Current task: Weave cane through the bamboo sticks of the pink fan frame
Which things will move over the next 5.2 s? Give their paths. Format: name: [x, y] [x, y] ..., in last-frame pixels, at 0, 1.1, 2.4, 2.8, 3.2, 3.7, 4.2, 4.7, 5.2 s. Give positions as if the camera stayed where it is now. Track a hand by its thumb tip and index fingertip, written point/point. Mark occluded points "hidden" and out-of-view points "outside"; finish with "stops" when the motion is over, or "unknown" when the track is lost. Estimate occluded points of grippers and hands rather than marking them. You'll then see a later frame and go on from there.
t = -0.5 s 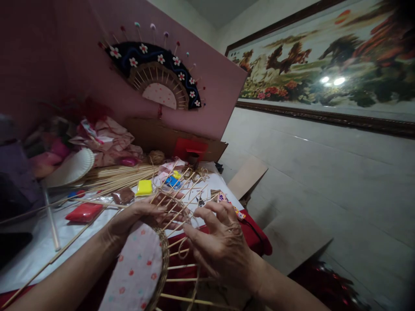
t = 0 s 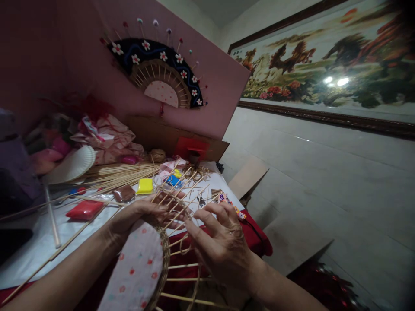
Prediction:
thin tan cane strand: [185, 226] [213, 223] [208, 224] [198, 232] [202, 231] [195, 227] stops
right hand: [195, 236]/[185, 222] [233, 206]/[231, 210] [221, 221]/[217, 221] [205, 242]/[198, 244] [200, 229]/[197, 226] [204, 230]/[198, 225] [206, 220]/[201, 218] [199, 226]/[195, 223] [196, 227]/[193, 222]

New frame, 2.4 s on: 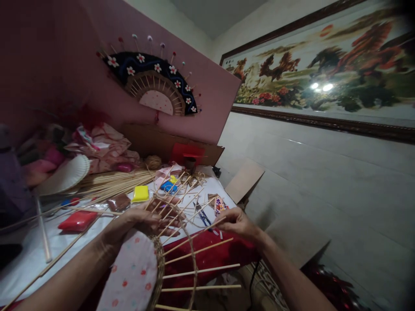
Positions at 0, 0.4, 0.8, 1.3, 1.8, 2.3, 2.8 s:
thin tan cane strand: [204, 230] [194, 239] [197, 238] [191, 234] stops
right hand: [216, 227]/[212, 226] [200, 248]/[194, 251] [195, 235]/[192, 232] [199, 236]/[194, 232] [201, 226]/[196, 224] [194, 232]/[190, 229] [192, 234]/[188, 229]

